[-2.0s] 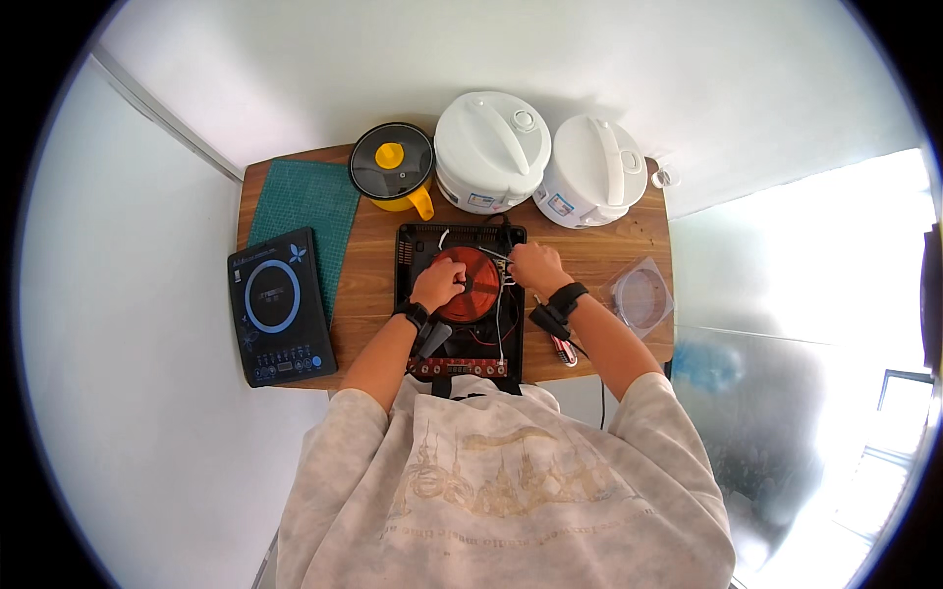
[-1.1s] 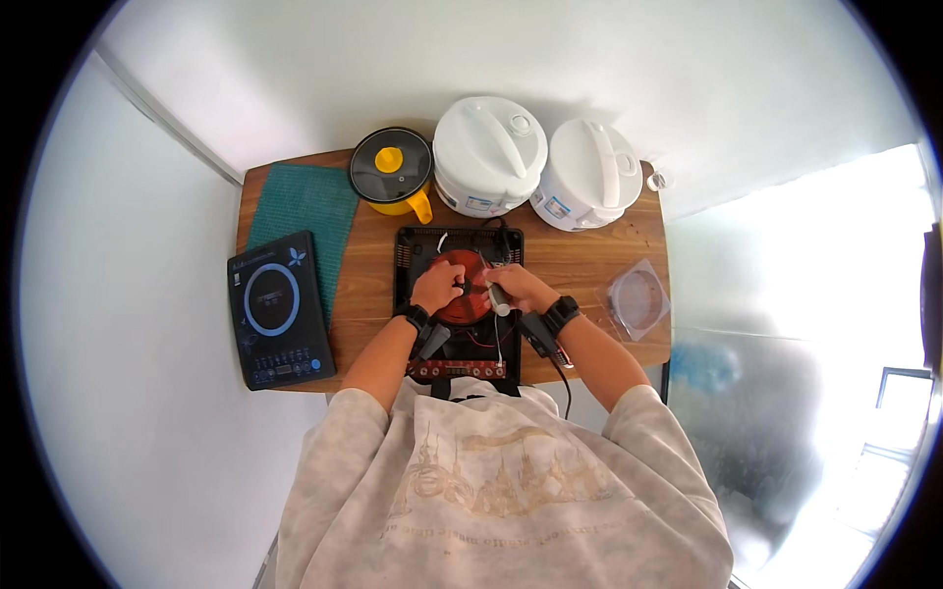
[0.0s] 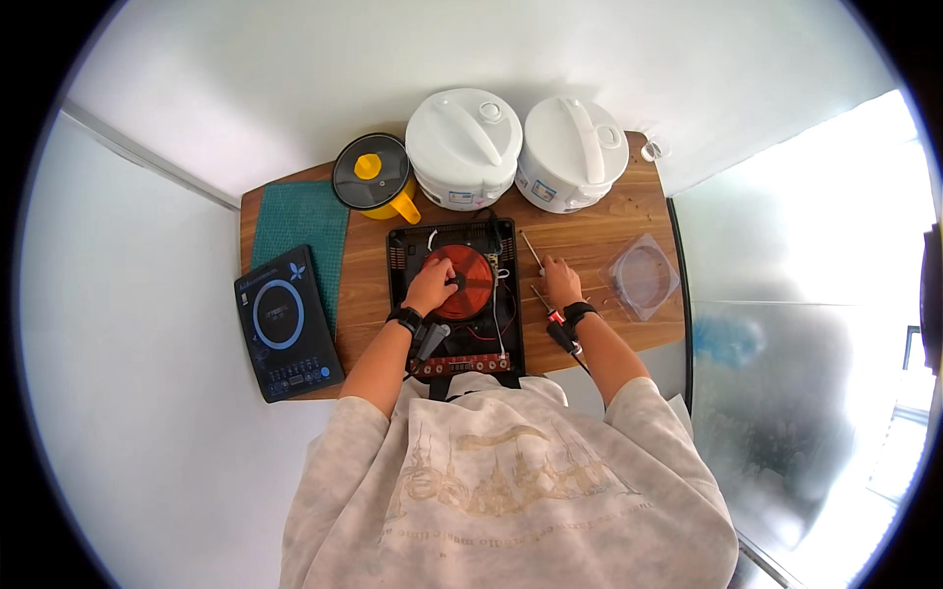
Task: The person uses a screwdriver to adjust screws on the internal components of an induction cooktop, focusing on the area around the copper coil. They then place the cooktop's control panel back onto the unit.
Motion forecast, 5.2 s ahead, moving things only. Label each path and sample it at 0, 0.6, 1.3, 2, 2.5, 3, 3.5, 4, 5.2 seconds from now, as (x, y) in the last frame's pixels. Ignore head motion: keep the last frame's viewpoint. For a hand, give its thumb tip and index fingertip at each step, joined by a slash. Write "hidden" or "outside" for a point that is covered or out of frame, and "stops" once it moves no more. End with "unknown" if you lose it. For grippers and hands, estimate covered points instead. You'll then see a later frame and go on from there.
stars-and-stripes handled screwdriver: (556, 318) (552, 317) (444, 255) (437, 250) (425, 248) (390, 235) (364, 240) (366, 255) (387, 252)
left hand: (454, 290)/(447, 276) (454, 290)/(449, 276) (456, 291)/(462, 249) stops
right hand: (540, 279)/(546, 265) (555, 339)/(567, 323) (523, 261)/(522, 246) (504, 258)/(502, 244) (492, 249)/(487, 233) (473, 233)/(482, 218) (458, 226)/(467, 209) (465, 237)/(468, 211) (477, 238)/(487, 213)

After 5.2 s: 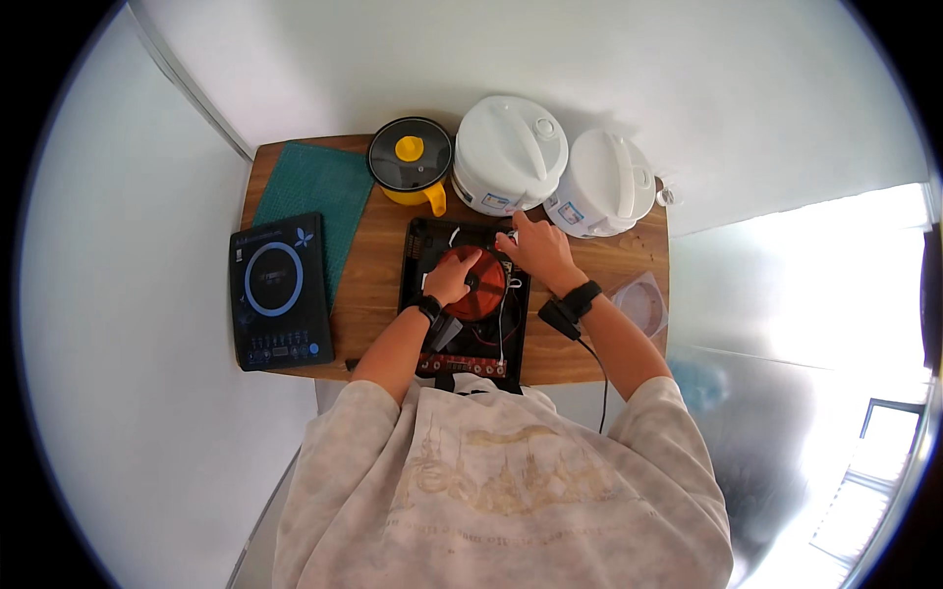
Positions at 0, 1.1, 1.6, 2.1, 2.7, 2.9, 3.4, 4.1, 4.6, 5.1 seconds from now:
stars-and-stripes handled screwdriver: (505, 239) (511, 247) (507, 242) (503, 241) (510, 233) (514, 232) (541, 264) (550, 334) (532, 336) (531, 335)
left hand: (465, 290)/(479, 250) (462, 288)/(476, 250) (462, 288)/(477, 250) (465, 291)/(481, 249) (467, 292)/(484, 248) (467, 293)/(484, 248) (466, 293)/(485, 246) (460, 293)/(480, 245) (459, 285)/(476, 244) (477, 247)/(474, 244)
right hand: (503, 244)/(516, 222) (506, 254)/(523, 241) (503, 247)/(519, 220) (506, 238)/(515, 212) (505, 218)/(523, 219) (511, 218)/(528, 219) (552, 250)/(563, 254) (571, 336)/(574, 339) (538, 357)/(551, 342) (540, 356)/(550, 341)

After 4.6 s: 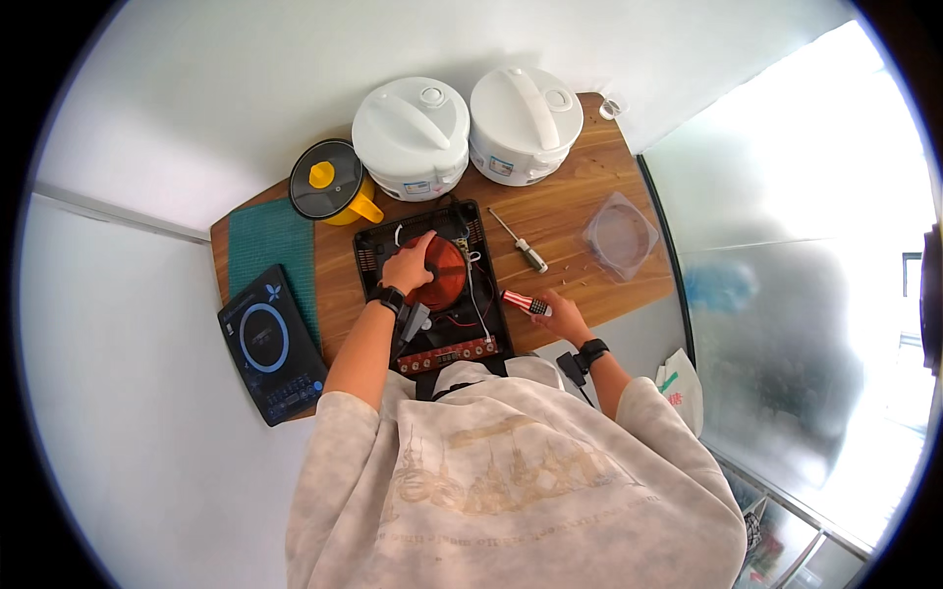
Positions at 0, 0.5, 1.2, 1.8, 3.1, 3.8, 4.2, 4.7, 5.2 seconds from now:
stars-and-stripes handled screwdriver: (519, 300) (517, 300) (516, 303) (514, 303) (533, 281) (522, 288) stops
left hand: (427, 278)/(428, 233) (430, 235)/(426, 234) (436, 237)/(423, 230) (420, 242)/(422, 237) (284, 372)/(284, 367) (277, 403)/(265, 400) (278, 395)/(266, 394) (287, 399)/(273, 396) (285, 409)/(274, 403)
right hand: (533, 319)/(541, 299) (534, 317)/(540, 299) (535, 318)/(537, 300) (534, 318)/(535, 299) (547, 300)/(554, 280) (366, 328)/(367, 321) (321, 339)/(332, 325) (327, 334)/(334, 330) (337, 334)/(343, 331)

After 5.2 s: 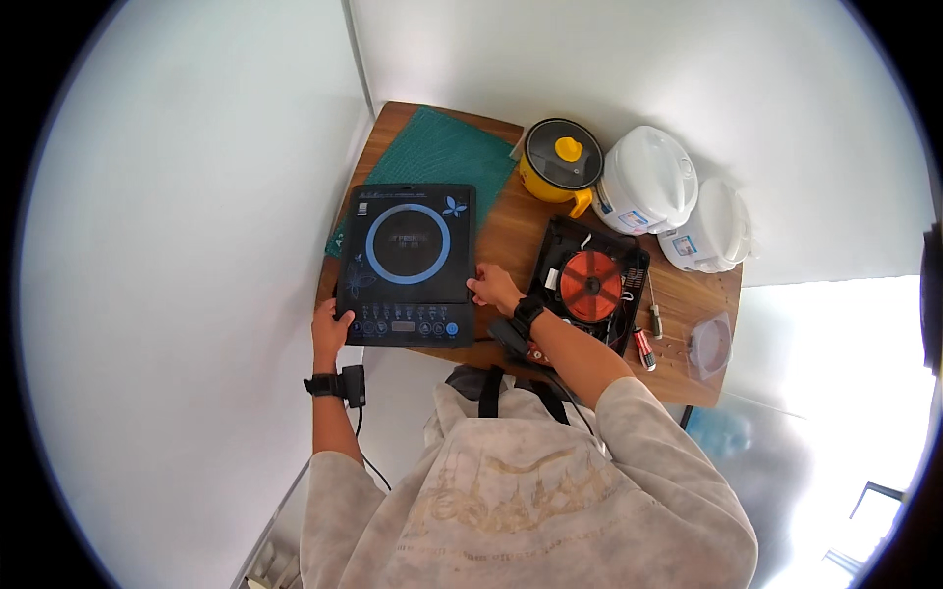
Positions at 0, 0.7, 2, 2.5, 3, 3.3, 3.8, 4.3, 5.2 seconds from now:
black cooktop top panel with blue ring: (407, 264) (565, 311) (575, 309) (579, 307) (579, 314) (571, 313) (573, 315) stops
left hand: (354, 311)/(344, 298) (481, 353)/(466, 331) (498, 349)/(486, 332) (519, 272)/(506, 264) (536, 247)/(518, 234) (523, 255)/(515, 236) (529, 253)/(513, 240) (527, 250)/(520, 248) (528, 260)/(517, 252)
right hand: (472, 281)/(477, 283) (599, 349)/(604, 347) (609, 347)/(615, 345) (632, 271)/(643, 252) (636, 272)/(637, 264) (638, 246)/(634, 245) (623, 244)/(618, 246) (604, 246)/(607, 245) (618, 326)/(628, 317)

